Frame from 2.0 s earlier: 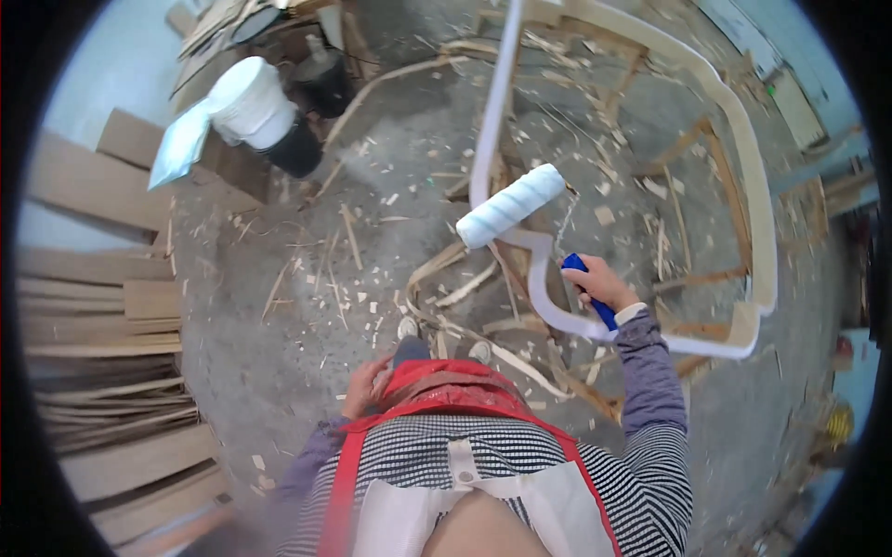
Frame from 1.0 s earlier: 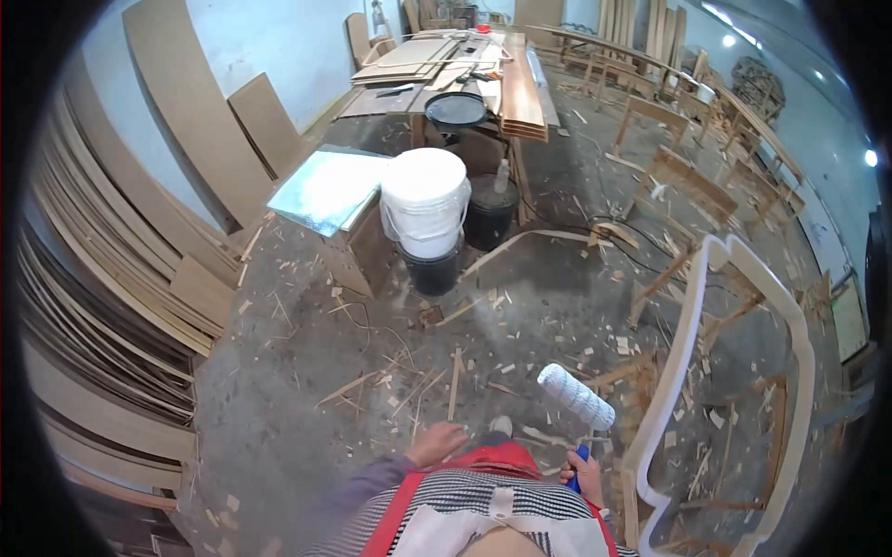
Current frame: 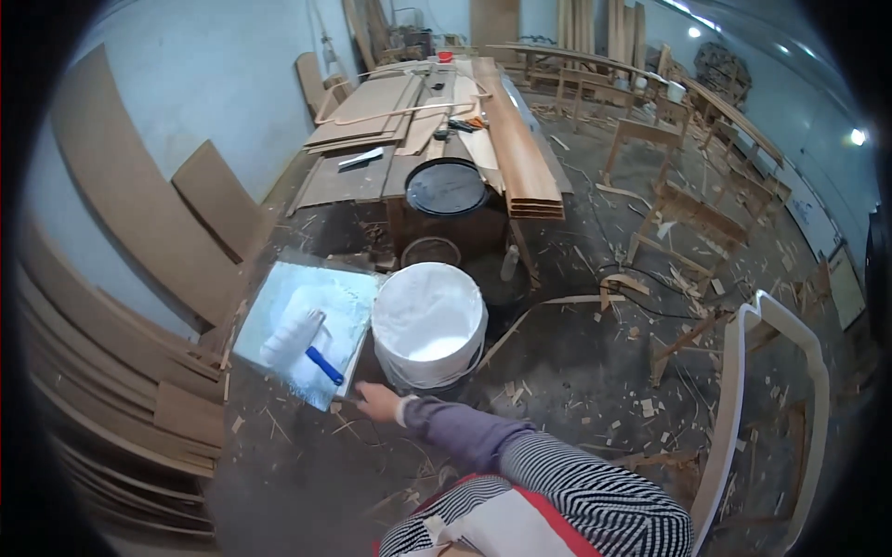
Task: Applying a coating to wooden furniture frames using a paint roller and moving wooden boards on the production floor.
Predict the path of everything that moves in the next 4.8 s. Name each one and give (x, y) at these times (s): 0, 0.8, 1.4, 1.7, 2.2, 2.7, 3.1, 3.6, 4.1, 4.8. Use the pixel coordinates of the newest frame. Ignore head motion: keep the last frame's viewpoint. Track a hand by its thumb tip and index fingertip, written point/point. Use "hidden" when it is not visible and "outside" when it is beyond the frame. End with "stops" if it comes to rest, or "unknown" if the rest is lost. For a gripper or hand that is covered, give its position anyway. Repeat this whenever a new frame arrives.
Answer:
thin curved veneer outline frame: (397, 95) (397, 95) (397, 95) (397, 95) (397, 95) (397, 95) (429, 94) (426, 96) (426, 100) (422, 103)
left hand: (408, 507)/(409, 503) (595, 322)/(590, 323) (575, 233)/(569, 237) (566, 210)/(561, 213) (573, 144)/(567, 148) (530, 112)/(522, 112) (493, 111)/(486, 112) (483, 114)/(479, 113) (486, 107)/(483, 105) (475, 132)/(465, 135)
right hand: (359, 404)/(361, 395) (647, 382)/(645, 387) (660, 305)/(660, 310) (668, 324)/(669, 329) (625, 165)/(625, 167) (540, 117)/(540, 120) (489, 99)/(490, 101) (479, 96)/(479, 97) (479, 92)/(478, 92) (487, 104)/(487, 106)

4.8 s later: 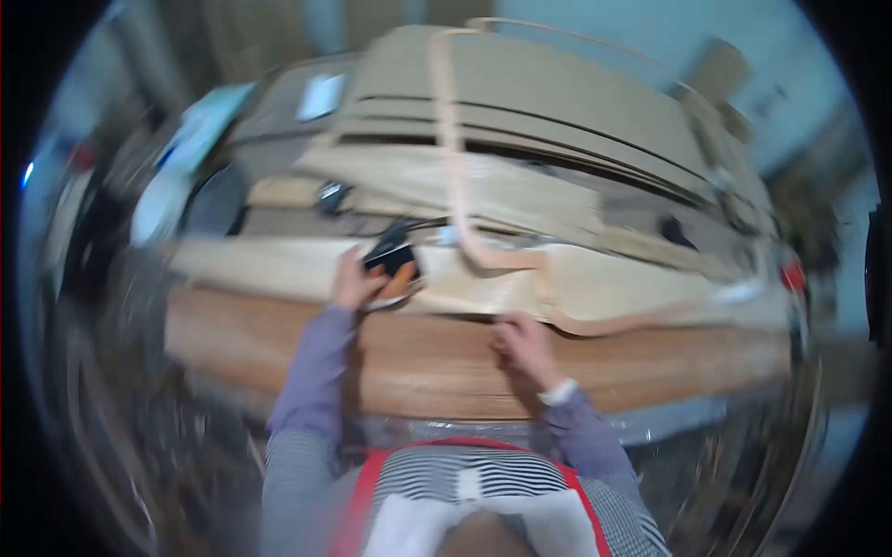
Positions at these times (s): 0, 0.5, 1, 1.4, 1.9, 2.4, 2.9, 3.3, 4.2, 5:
thin curved veneer outline frame: (606, 181) (606, 181) (606, 181) (606, 181) (606, 181) (583, 170) (583, 186) (582, 178) (582, 178) (511, 156)
metal iron with black handle: (390, 253) (405, 262) (403, 220) (362, 233) stops
orange work glove: (396, 284) (402, 288) (393, 263) (388, 257) (365, 264) stops
wide pale veneer sheet: (495, 283) (553, 292) (479, 294) (440, 308) (437, 304) (452, 313) (434, 317) (435, 304) stops
narrow pale veneer strip: hidden hidden hidden hidden (336, 349) (354, 354) (354, 354) (354, 354) (354, 354) (320, 363)
small metal blade: hidden hidden hidden hidden hidden hidden hidden hidden (391, 416) (422, 247)
left hand: (384, 280)/(359, 251) (390, 279)/(386, 241) (393, 246)/(394, 210) (390, 267)/(380, 247) (355, 375)/(349, 364) (334, 316)/(350, 329) (316, 306)/(327, 303) (318, 425)/(314, 419) (376, 438)/(376, 435) (384, 352)/(377, 346)
right hand: (498, 327)/(496, 329) (430, 309)/(430, 302) (448, 328)/(446, 322) (456, 344)/(454, 336) (481, 336)/(480, 325) (536, 283)/(545, 266) (561, 263)/(569, 260) (471, 408)/(469, 398) (400, 433)/(403, 428) (468, 261)/(471, 244)

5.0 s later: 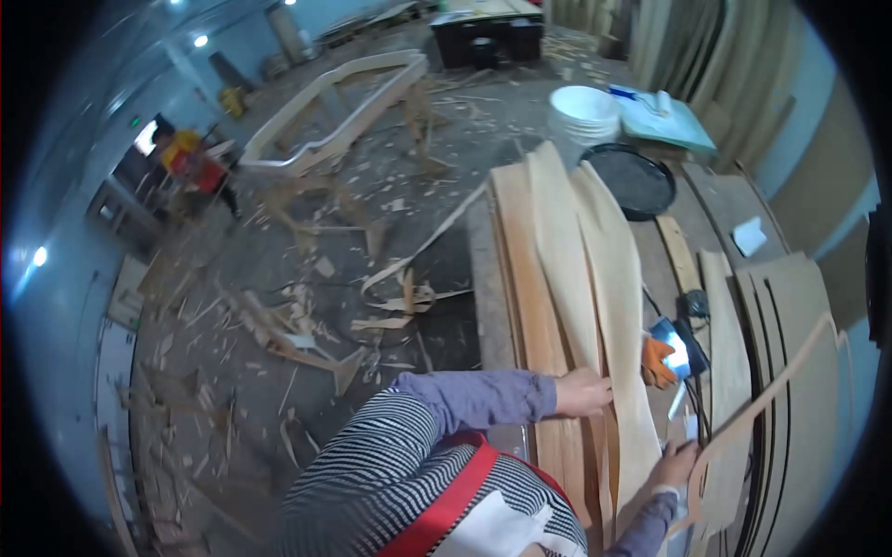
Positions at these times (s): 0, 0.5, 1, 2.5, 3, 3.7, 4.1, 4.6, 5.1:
thin curved veneer outline frame: (767, 446) (793, 433) hidden hidden hidden (750, 527) stops
wide pale veneer sheet: (627, 376) (627, 376) (627, 376) (627, 376) (627, 376) (627, 376) (632, 427) (608, 504) (584, 481)
narrow pale veneer strip: (585, 362) (553, 239) stops
small metal blade: (677, 401) hidden hidden hidden hidden (508, 388) (658, 404) stops
left hand: (593, 410)/(596, 401) (495, 466)/(498, 461) (455, 405)/(461, 409) (399, 381)/(403, 376) (396, 374)/(397, 371) (468, 323)/(477, 317) (549, 330)/(553, 328) (593, 313)/(605, 337) (596, 258)/(612, 250)
right hand: (673, 448)/(689, 445) (703, 448)/(707, 447) (508, 408)/(503, 399) (425, 396)/(428, 388) (417, 385)/(425, 382) (485, 400)/(493, 392) (598, 420)/(620, 412) (573, 388)/(571, 393) outside

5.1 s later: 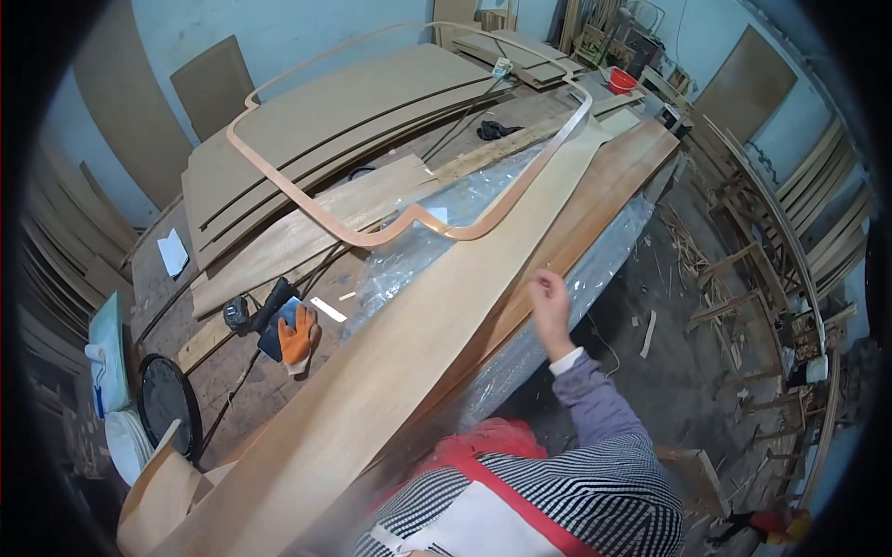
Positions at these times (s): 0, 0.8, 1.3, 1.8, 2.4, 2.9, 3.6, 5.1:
wide pale veneer sheet: (411, 341) (316, 473) outside outside hidden hidden hidden hidden
left hand: (226, 447)/(216, 429) outside unknown
right hand: (533, 288)/(536, 281) (475, 295)/(479, 308) (346, 458)/(337, 432) unknown

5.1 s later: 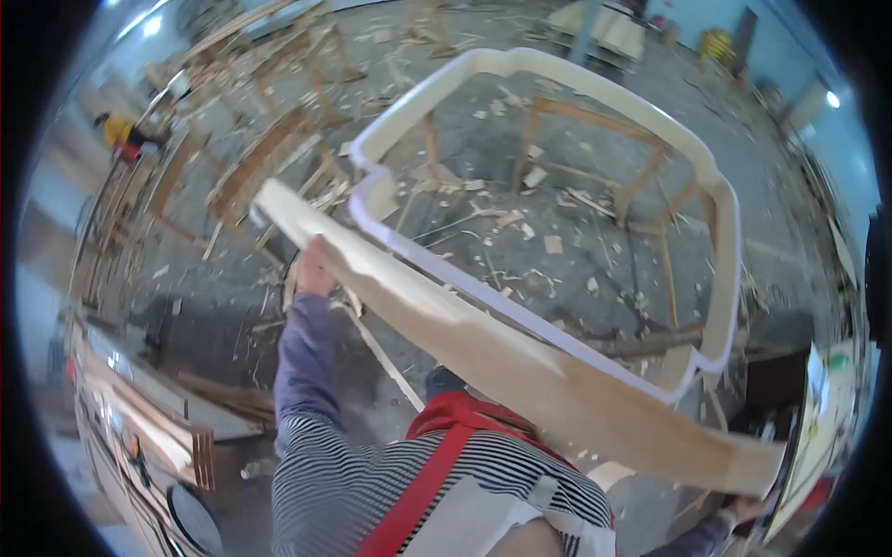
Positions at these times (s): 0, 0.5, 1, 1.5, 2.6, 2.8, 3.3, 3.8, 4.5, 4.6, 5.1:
wide pale veneer sheet: (537, 383) (633, 383) (572, 367) (551, 273) (531, 248) (527, 264) (530, 283) (526, 282) (536, 253) (535, 244) (515, 270)
left hand: (325, 245)/(327, 237) (325, 235)/(324, 221) (335, 216)/(340, 208) (373, 149)/(379, 142) (367, 205)/(366, 207) (372, 222)/(370, 224) (372, 225)/(366, 225) stops
right hand: (776, 494)/(779, 475) (775, 524)/(782, 502) (762, 481)/(759, 467) (726, 485)/(733, 479) (816, 426)/(815, 419) (807, 427)/(811, 422) (791, 448)/(789, 443) (790, 460)/(788, 471) (795, 418)/(796, 424) (796, 411)/(797, 414) (780, 418)/(778, 411)

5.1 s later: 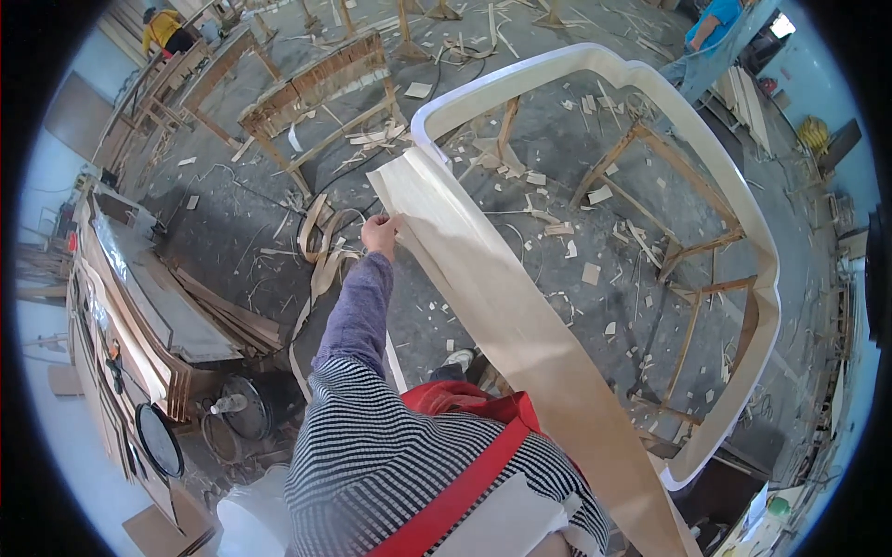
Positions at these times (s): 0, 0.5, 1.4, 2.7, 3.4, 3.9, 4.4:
wide pale veneer sheet: (544, 362) (537, 355) (537, 348) (547, 335) (543, 329) (529, 330) (531, 342)
left hand: (398, 218)/(392, 223) (412, 209)/(422, 180) (437, 212)/(439, 185) (408, 232)/(403, 239) (411, 232)/(407, 238) (407, 236)/(400, 231) (407, 231)/(404, 208)

